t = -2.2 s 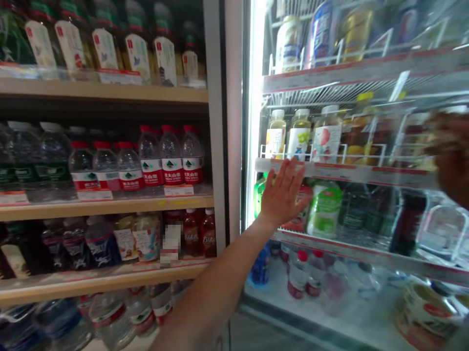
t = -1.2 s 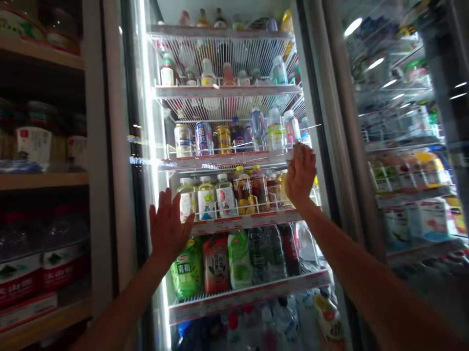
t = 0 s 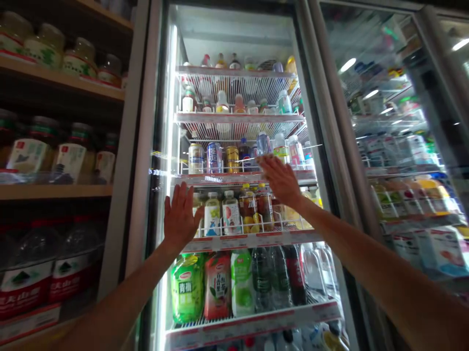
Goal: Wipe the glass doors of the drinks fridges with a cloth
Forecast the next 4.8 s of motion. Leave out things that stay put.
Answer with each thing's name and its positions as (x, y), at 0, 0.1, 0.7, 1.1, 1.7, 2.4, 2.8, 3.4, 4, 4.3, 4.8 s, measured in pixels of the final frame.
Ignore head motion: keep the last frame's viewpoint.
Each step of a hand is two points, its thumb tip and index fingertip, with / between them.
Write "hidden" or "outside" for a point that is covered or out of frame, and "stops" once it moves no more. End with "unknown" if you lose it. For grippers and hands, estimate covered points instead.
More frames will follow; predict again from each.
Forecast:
small brownish cloth: (267, 166) (300, 150) (226, 166) (207, 152) (175, 247) (252, 221) (284, 207) (317, 224) (283, 263) (269, 284) (309, 279)
left hand: (202, 207)/(193, 188) (202, 207)/(193, 188) (189, 210)/(179, 191) (170, 219)/(162, 199) (162, 231)/(153, 209) (216, 255)/(212, 232) (226, 256)/(220, 233) (237, 265)/(236, 242) (239, 297)/(242, 272) (240, 315)/(240, 286) (233, 344)/(234, 313)
right hand: (274, 170)/(269, 154) (278, 166)/(278, 148) (228, 176)/(219, 159) (196, 175)/(186, 159) (188, 246)/(167, 238) (256, 238)/(242, 223) (281, 236)/(273, 217) (310, 252)/(305, 231) (293, 280)/(285, 258) (282, 298)/(273, 275) (292, 315)/(288, 290)

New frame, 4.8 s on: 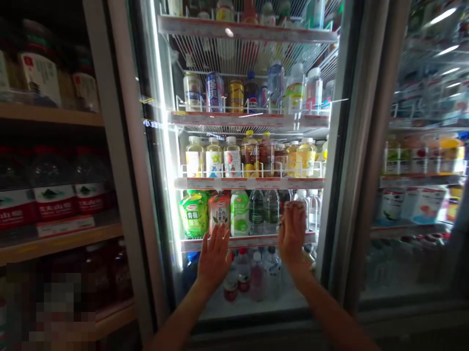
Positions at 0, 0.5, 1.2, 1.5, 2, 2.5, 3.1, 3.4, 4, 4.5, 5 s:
small brownish cloth: (295, 212) (255, 238) (288, 223) (287, 222) (294, 212) (288, 205) (273, 200) (270, 194) (285, 177) (240, 189) (216, 180)
left hand: (228, 248)/(229, 231) (222, 257)/(223, 236) (225, 258)/(225, 236) (233, 250)/(233, 229) (234, 249)/(232, 229) (235, 249)/(234, 229) (235, 225)/(229, 206) (234, 226)/(229, 207) (223, 220)/(214, 201) (216, 219)/(205, 200) (225, 215)/(220, 194)
right hand: (275, 234)/(275, 218) (262, 246)/(255, 230) (284, 237)/(286, 221) (290, 235)/(290, 218) (286, 227)/(289, 210) (283, 215)/(284, 198) (283, 204)/(283, 188) (283, 198)/(280, 182) (273, 195)/(275, 178) (249, 201)/(241, 186) (228, 195)/(227, 176)

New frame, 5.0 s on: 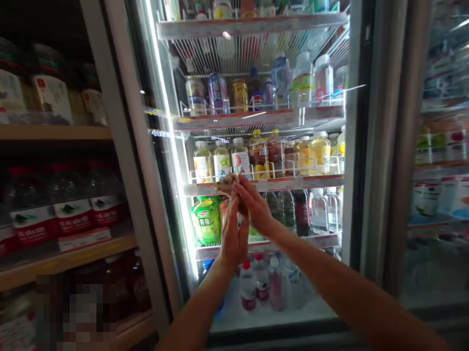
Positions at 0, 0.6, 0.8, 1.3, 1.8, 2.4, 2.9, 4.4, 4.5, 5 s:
small brownish cloth: (228, 184) (230, 193) (194, 163) (227, 178) (211, 198) (214, 202) (183, 165) (300, 148) (301, 140) (347, 129)
left hand: (240, 221)/(233, 199) (247, 201)/(248, 188) (222, 174)/(211, 158) (227, 185)/(230, 171) (212, 205)/(216, 191) (208, 207)/(215, 193) (210, 182)/(205, 161) (303, 164)/(313, 148) (310, 157)/(319, 139) (346, 137)/(355, 122)
right hand: (242, 199)/(240, 180) (271, 193)/(263, 178) (293, 171)/(290, 153) (294, 174)/(291, 155) (295, 174)/(291, 156) (295, 173)/(291, 156) (295, 173)/(294, 154) (370, 157)/(376, 131) (375, 156)/(386, 128) (395, 145)/(414, 111)

